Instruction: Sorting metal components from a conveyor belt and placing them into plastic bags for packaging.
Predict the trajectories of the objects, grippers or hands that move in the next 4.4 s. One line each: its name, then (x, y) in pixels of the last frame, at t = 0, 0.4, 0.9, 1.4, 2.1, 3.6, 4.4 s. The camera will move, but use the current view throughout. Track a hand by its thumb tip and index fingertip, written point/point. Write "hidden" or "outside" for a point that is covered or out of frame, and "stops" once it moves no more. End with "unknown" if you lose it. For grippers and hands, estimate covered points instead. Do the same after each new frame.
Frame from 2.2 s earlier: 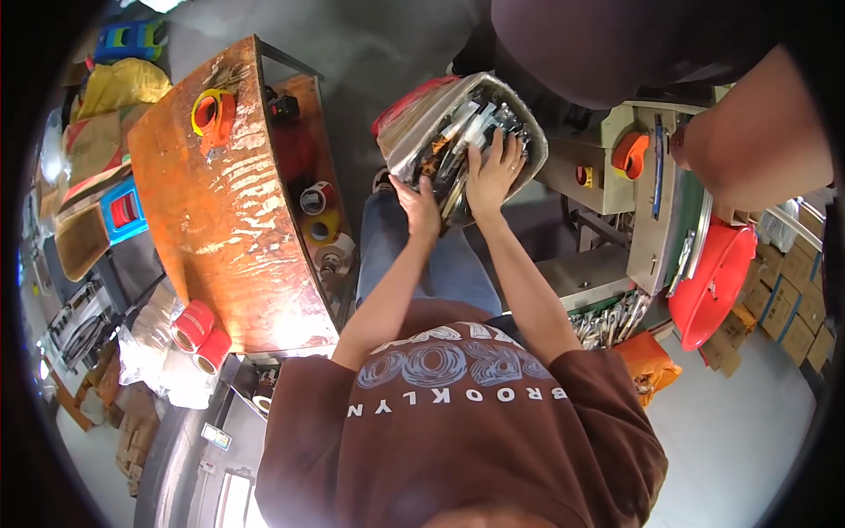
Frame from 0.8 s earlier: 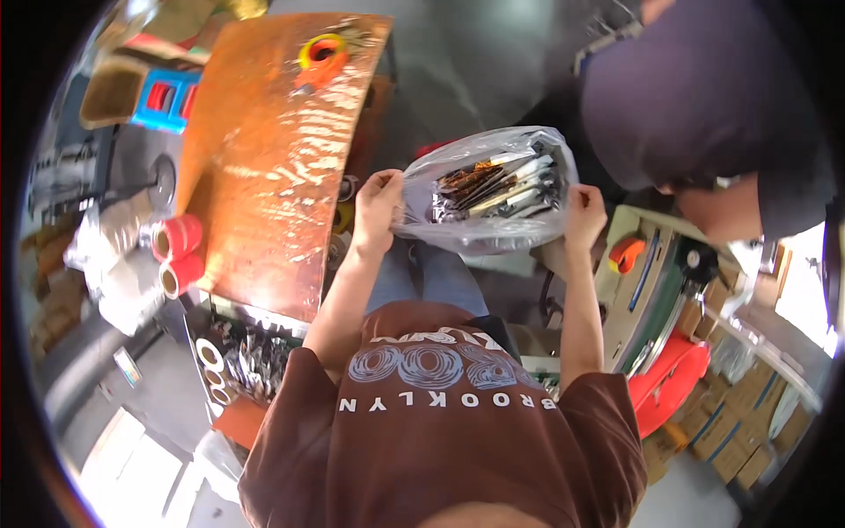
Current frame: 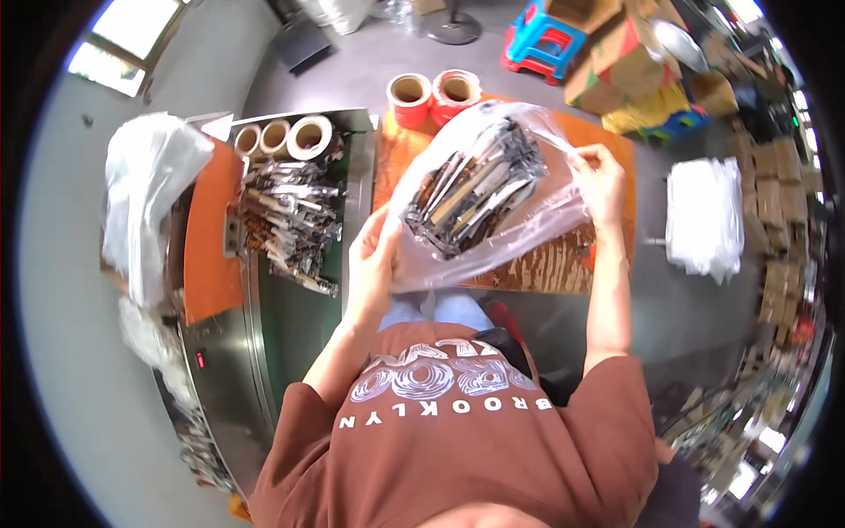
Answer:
clear plastic bag filled with wrapped components: (478, 191) (425, 176) (430, 175) (438, 162) (445, 165) stops
red printed film roll: (411, 100) (411, 100) (411, 100) (411, 100) (524, 79) (619, 256) (598, 281)
red printed film roll: (456, 95) (456, 95) (456, 95) (460, 91) (526, 119) (615, 203) (610, 220)
left hand: (397, 223)/(403, 207) (362, 202)/(370, 196) (353, 193)/(359, 187) (374, 200)/(371, 194) (369, 187)/(347, 160) (452, 185)/(464, 167) (476, 194)/(488, 179)
right hand: (569, 159)/(573, 159) (452, 127)/(452, 122) (397, 161)/(392, 150) (449, 77)/(464, 83) (541, 97)/(538, 101) (664, 240)/(652, 231) (626, 266)/(626, 237)

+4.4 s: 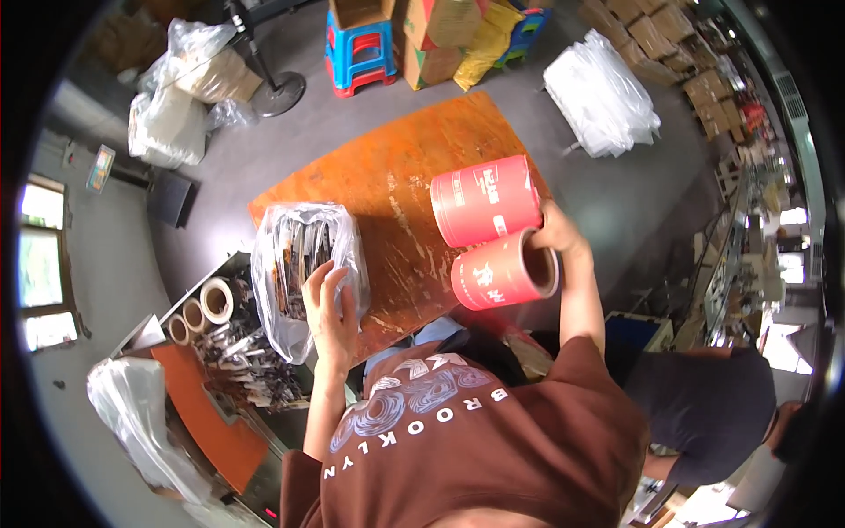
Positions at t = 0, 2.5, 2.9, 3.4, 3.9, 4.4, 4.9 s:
red printed film roll: (504, 271) hidden (441, 131) stops
red printed film roll: (486, 201) hidden (481, 130) stops
left hand: (343, 288)/(341, 270) (344, 404)/(332, 399) (386, 510)/(383, 506) (406, 510)/(403, 507) (406, 505)/(404, 503) stops
right hand: (524, 238)/(509, 209) (198, 271)/(191, 256) outside outside outside outside outside

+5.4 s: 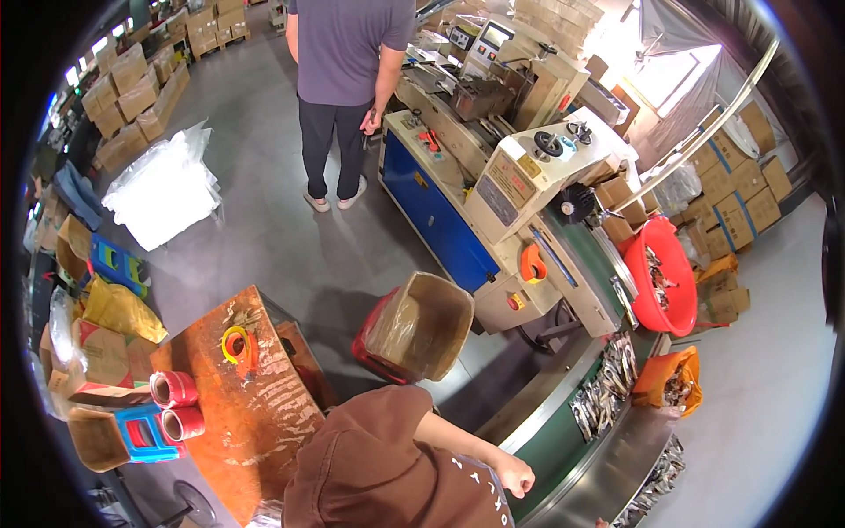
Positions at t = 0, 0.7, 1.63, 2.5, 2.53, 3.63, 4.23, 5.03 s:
left hand: (519, 498)/(522, 491) (522, 497)/(525, 491) (520, 499)/(522, 493) (516, 502)/(519, 496) (516, 502)/(518, 496) (551, 494)/(549, 492) outside outside/(518, 527)
right hand: (602, 525)/(600, 519) (605, 519)/(599, 514) (602, 522)/(597, 518) (601, 524)/(593, 521) (601, 525)/(593, 521) outside outside outside

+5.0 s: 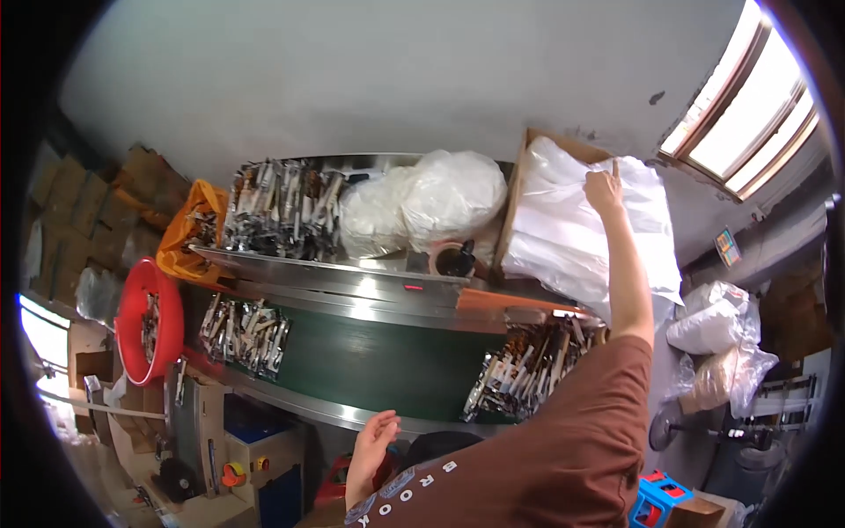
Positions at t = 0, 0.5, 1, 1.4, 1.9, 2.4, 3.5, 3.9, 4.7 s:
red printed film roll: outside outside outside outside outside outside (737, 461) (665, 183) hidden
red printed film roll: outside outside outside outside outside outside (697, 492) (717, 226) hidden
empty clear plastic bag: (588, 218) (603, 214) (367, 345) (395, 394) (422, 392) (445, 425) (379, 389) (352, 378) (302, 441)
left hand: (393, 425)/(394, 415) (408, 429)/(408, 418) (303, 467)/(307, 446) (291, 410)/(301, 400) (346, 368)/(355, 360) (350, 418)/(357, 410) (301, 380)/(306, 380) (267, 374)/(274, 372) (257, 438)/(270, 431)
right hand: (595, 184)/(594, 180) (625, 179)/(629, 187) (291, 457)/(276, 442) (478, 441)/(486, 425) outside outside (717, 504)/(722, 492) (697, 216)/(706, 216) (459, 268)/(462, 259)

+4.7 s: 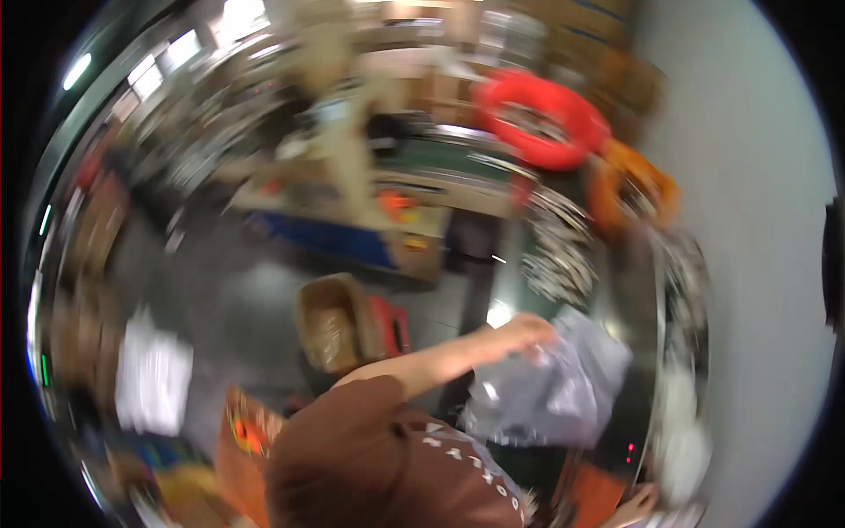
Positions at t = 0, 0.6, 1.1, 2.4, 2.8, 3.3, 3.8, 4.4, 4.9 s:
empty clear plastic bag: (548, 383) (361, 351) (295, 293) (338, 385) (329, 330) (347, 313) (358, 313) (335, 317) (328, 307)
left hand: (554, 335)/(552, 343) (390, 300)/(387, 300) (330, 291)/(334, 292) (347, 365)/(353, 371) (315, 324)/(315, 327) (320, 303)/(327, 308) (328, 301)/(336, 306) (328, 326)/(335, 333) (326, 339)/(327, 345)
right hand: (650, 486)/(651, 484) (410, 296)/(413, 301) (362, 280)/(366, 287) (403, 360)/(410, 369) (390, 294)/(398, 306) (404, 284)/(410, 295) (411, 290)/(416, 294) (414, 304)/(409, 320) (393, 316)/(393, 323)

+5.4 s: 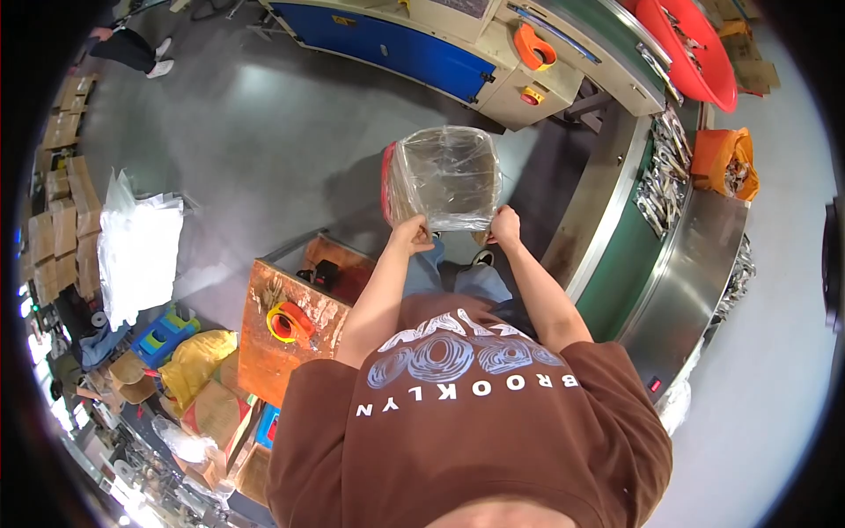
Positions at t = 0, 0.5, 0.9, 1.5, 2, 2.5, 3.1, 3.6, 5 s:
empty clear plastic bag: (445, 180) (447, 177) (443, 185) (429, 187) (420, 180) (464, 216) stops
pile of wrapped components: hidden hidden hidden hidden (528, 408) (528, 408) (528, 399) (518, 399) (579, 330)
left hand: (425, 220)/(426, 221) (418, 225)/(421, 228) (426, 233)/(427, 230) (398, 246)/(395, 244) (417, 218)/(421, 196) (551, 213)/(542, 207) (554, 369)/(552, 349) (554, 412)/(560, 378) (604, 299)/(613, 271)
right hand: (492, 210)/(491, 213) (499, 217)/(491, 225) (478, 235)/(477, 231) (461, 222)/(463, 225) (445, 229)/(442, 231) (547, 407)/(548, 405) (521, 433)/(502, 436) (509, 426)/(491, 427) (563, 370)/(574, 389)

